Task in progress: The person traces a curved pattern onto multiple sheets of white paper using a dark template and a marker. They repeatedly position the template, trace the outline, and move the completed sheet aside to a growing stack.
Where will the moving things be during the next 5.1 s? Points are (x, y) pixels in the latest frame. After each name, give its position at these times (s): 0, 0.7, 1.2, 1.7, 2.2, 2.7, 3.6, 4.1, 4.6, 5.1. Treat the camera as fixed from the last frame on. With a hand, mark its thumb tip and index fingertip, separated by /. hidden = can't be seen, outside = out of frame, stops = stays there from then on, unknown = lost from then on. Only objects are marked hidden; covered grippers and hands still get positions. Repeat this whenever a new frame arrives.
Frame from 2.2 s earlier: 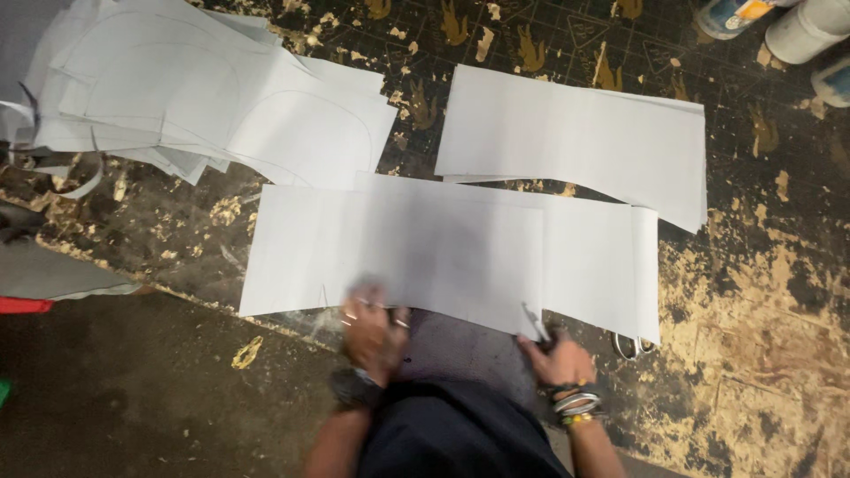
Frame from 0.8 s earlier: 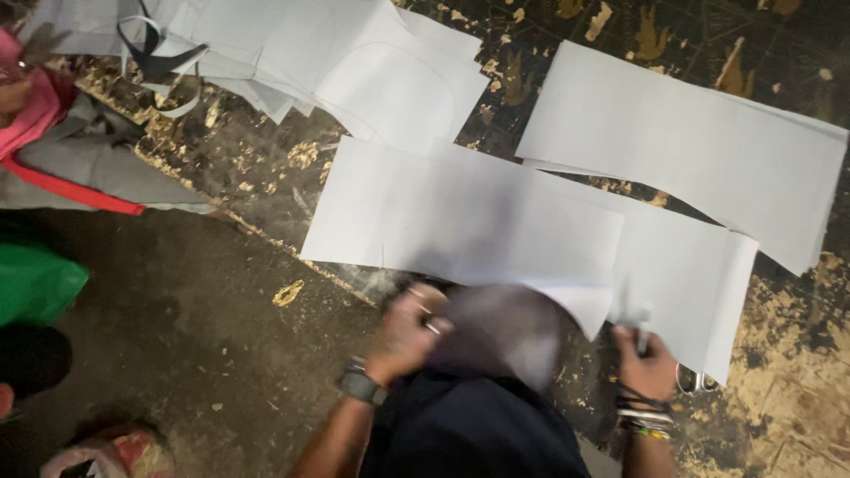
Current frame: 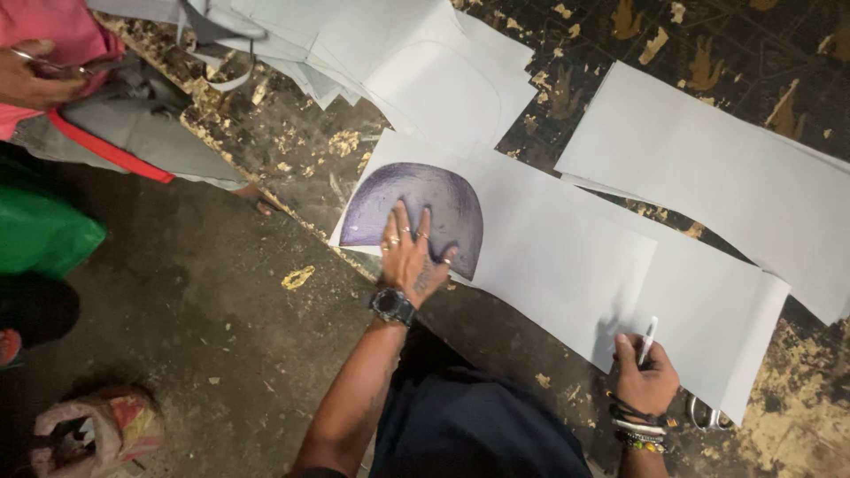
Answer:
dark purple curved template: (417, 216) (421, 213) (422, 214) (419, 209) (427, 202) (417, 219) (426, 216) (439, 216) (439, 218) (433, 211)
white pen with black tip: (647, 343) (643, 332) (657, 306) (428, 194) (363, 203) (390, 164) (494, 332) (410, 253) (393, 249) (480, 248)
left hand: (456, 247)/(423, 205) (451, 245)/(426, 206) (453, 244)/(427, 206) (449, 249)/(422, 215) (445, 253)/(414, 211) (447, 251)/(421, 214) (455, 249)/(429, 211) (439, 184)/(424, 201) (437, 184)/(426, 208) (438, 212)/(427, 198)
right hand: (623, 337)/(627, 339) (618, 329)/(622, 330) (632, 295)/(606, 293) (405, 207)/(401, 206) (352, 223)/(347, 222) (377, 175)/(370, 174) (483, 328)/(479, 326) (396, 258)/(387, 251) (377, 254)/(369, 247) (464, 253)/(457, 250)

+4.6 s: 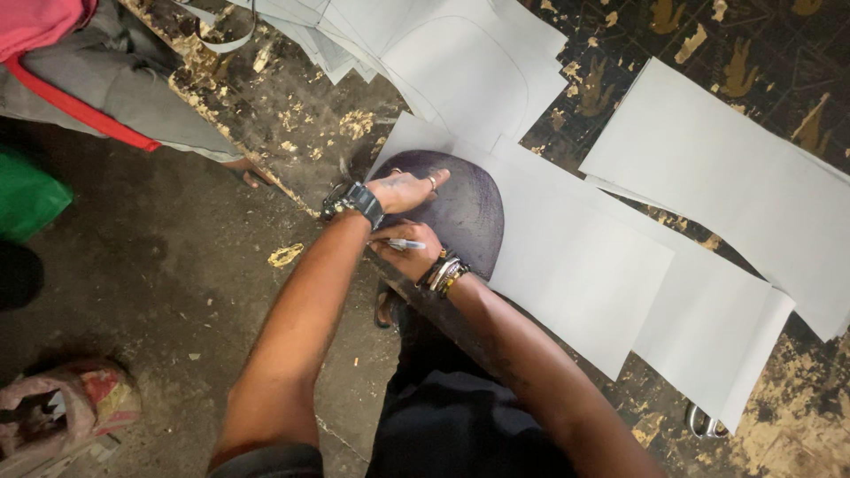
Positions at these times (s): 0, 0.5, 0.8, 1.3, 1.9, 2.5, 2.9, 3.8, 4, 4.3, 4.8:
dark purple curved template: (441, 210) (435, 201) (431, 203) (435, 203) (565, 283) (581, 290) stops
white pen with black tip: (396, 244) (487, 249) (527, 268) (533, 231) (680, 355) (701, 403) (702, 411) (615, 333) (556, 279) (540, 266) (589, 240)
left hand: (446, 177)/(430, 199) (443, 205)/(430, 188) (457, 243)/(432, 192) (460, 249)/(435, 195) (579, 331)/(568, 276) (595, 339)/(589, 288) (593, 340)/(586, 288) (589, 341)/(586, 292) (587, 336)/(581, 301) (580, 329)/(575, 306) (588, 343)/(586, 295)
right hand: (378, 248)/(370, 240) (470, 252)/(462, 248) (508, 273)/(502, 271) (515, 238)/(508, 238) (670, 337)/(668, 326) (694, 387)/(693, 377) (696, 392)/(696, 382) (594, 323)/(591, 319) (533, 289)/(534, 291) (518, 277)/(519, 276) (569, 236)/(568, 235)

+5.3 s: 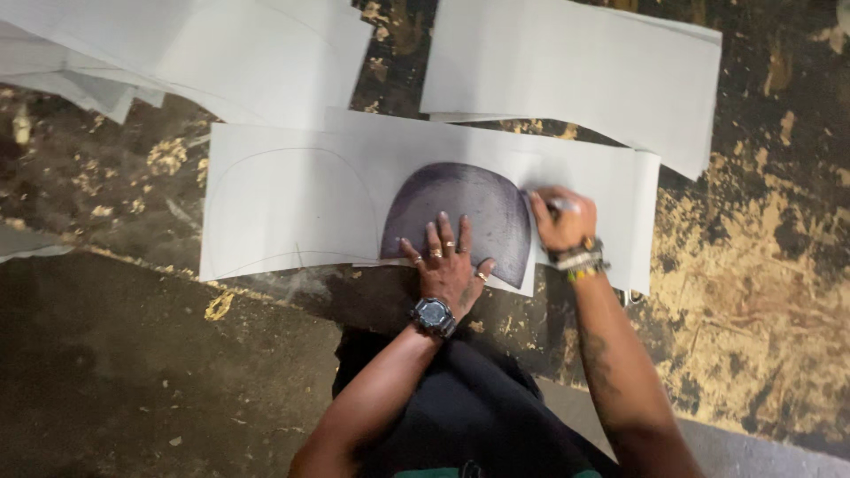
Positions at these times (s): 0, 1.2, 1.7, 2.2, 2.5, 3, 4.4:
dark purple curved template: (457, 219) (465, 221) (460, 215) (458, 214) (457, 216) (455, 291) (446, 290)
white pen with black tip: (551, 202) (442, 264) (524, 260) (569, 281) (565, 270) (600, 272) (569, 270)
white paper sheet with curved edge: (372, 197) (372, 197) (372, 197) (372, 197) (372, 197) (372, 197) (184, 15)
left hand: (490, 262)/(463, 218) (473, 197)/(450, 212) (464, 213)/(470, 207) (481, 226)/(464, 212) (480, 235)/(465, 213) (481, 297)/(453, 288) (270, 67)/(225, 28)
right hand: (532, 196)/(537, 196) (417, 266)/(417, 258) (500, 259)/(498, 253) (551, 280)/(548, 278) (547, 270)/(544, 275) (586, 257)/(582, 245) (557, 250)/(572, 243)

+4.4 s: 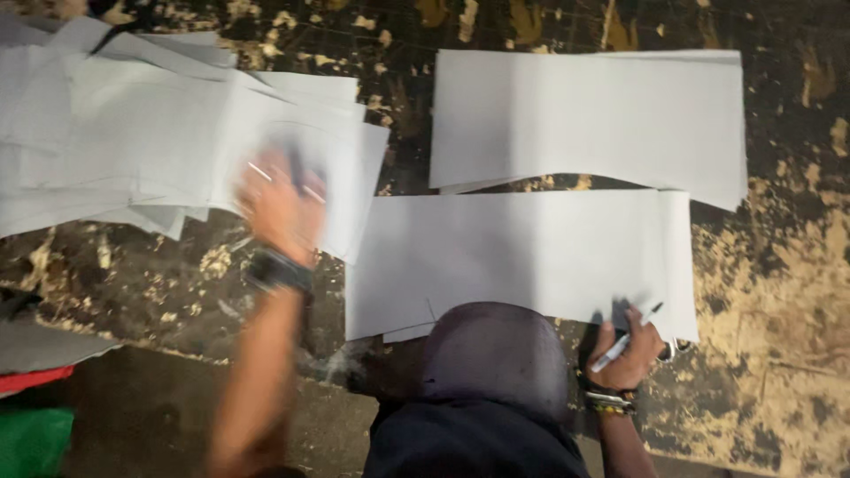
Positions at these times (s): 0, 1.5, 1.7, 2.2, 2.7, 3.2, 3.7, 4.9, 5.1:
dark purple curved template: (494, 357) (494, 357) (494, 357) (503, 372) (406, 269) (405, 261) stops
white pen with black tip: (624, 340) (582, 366) (603, 365) (578, 365) (596, 362) (593, 360) (586, 356) (584, 349) (563, 326)
white paper sheet with curved edge: (228, 143) (210, 155) stops
white paper sheet with curved edge: (511, 252) (487, 257) stops
left hand: (301, 181)/(260, 155) (495, 373)/(443, 313) (471, 335)/(422, 282) (476, 364)/(455, 345) (446, 308)/(408, 263) (452, 299)/(403, 259) stops
right hand: (608, 318)/(625, 309) (553, 347)/(573, 331) (576, 350)/(594, 339) (556, 352)/(569, 342) (573, 344)/(583, 333) (571, 342)/(578, 333) (566, 340)/(573, 329) (561, 335)/(571, 324) (540, 308)/(547, 294)

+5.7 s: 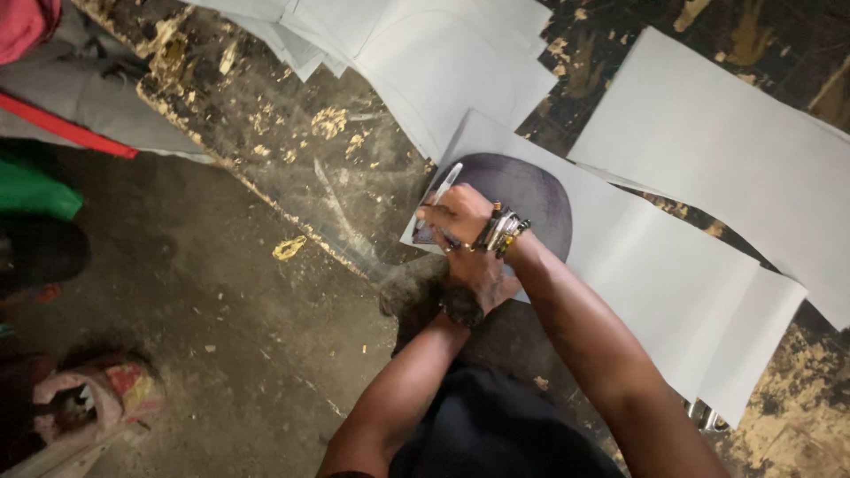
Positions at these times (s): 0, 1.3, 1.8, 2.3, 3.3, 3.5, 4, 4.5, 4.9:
white pen with black tip: (441, 190) (598, 213) (607, 272) (607, 254) (429, 203) (414, 277) (613, 270) (476, 238) (467, 239)
left hand: (531, 265)/(506, 216) (539, 268)/(509, 215) (543, 272)/(513, 216) (547, 273)/(517, 217) (539, 274)/(510, 215) (546, 267)/(512, 213) (528, 240)/(514, 206) (516, 192)/(497, 201) (521, 189)/(501, 200)
right hand: (422, 212)/(435, 220) (574, 209)/(582, 216) (589, 271)/(585, 279) (581, 262)/(591, 277) (432, 196)/(430, 190) (417, 270)/(421, 264) (586, 253)/(590, 258) (445, 237)/(451, 237) (440, 235)/(446, 229)

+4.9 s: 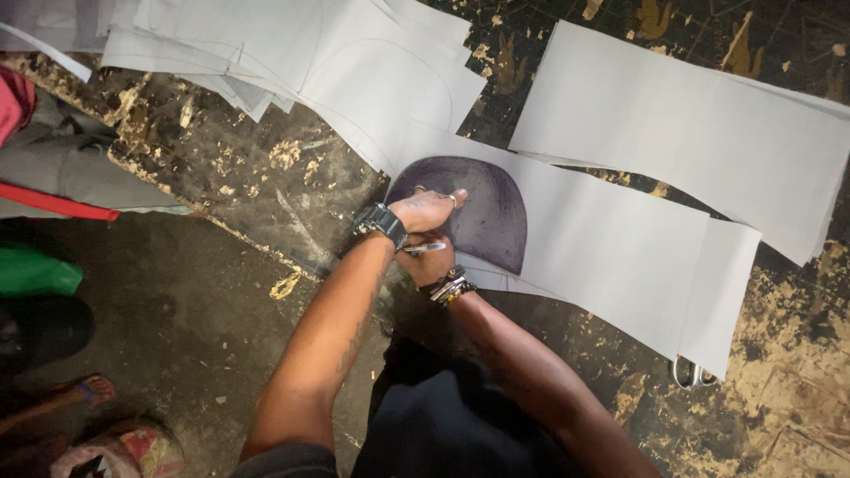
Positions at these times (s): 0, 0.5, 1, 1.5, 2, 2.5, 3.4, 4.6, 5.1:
dark purple curved template: (461, 211) (457, 206) (462, 203) (464, 205) (513, 284) (542, 305) (536, 254) (544, 247) (542, 249)
white pen with black tip: (420, 248) (513, 247) (568, 266) (551, 224) (589, 282) (599, 344) (637, 355) (600, 338) (599, 340)
white paper sheet with curved edge: (541, 223) (541, 223) (541, 223) (541, 223) (541, 223) (552, 233) (487, 194) stops
left hand: (462, 192)/(450, 205) (454, 204)/(458, 198) (456, 198)/(459, 193) (465, 198)/(457, 200) (520, 305)/(500, 262) (414, 224)/(399, 220) (546, 301)/(545, 257) (551, 291)/(545, 240) (549, 293)/(543, 242)
right hand: (392, 249)/(398, 242) (479, 239)/(496, 251) (538, 254)/(556, 269) (531, 222)/(539, 242) (580, 266)/(586, 246) (579, 332)/(598, 318) (613, 338)/(634, 326) (577, 334)/(595, 313) (575, 335)/(592, 314)

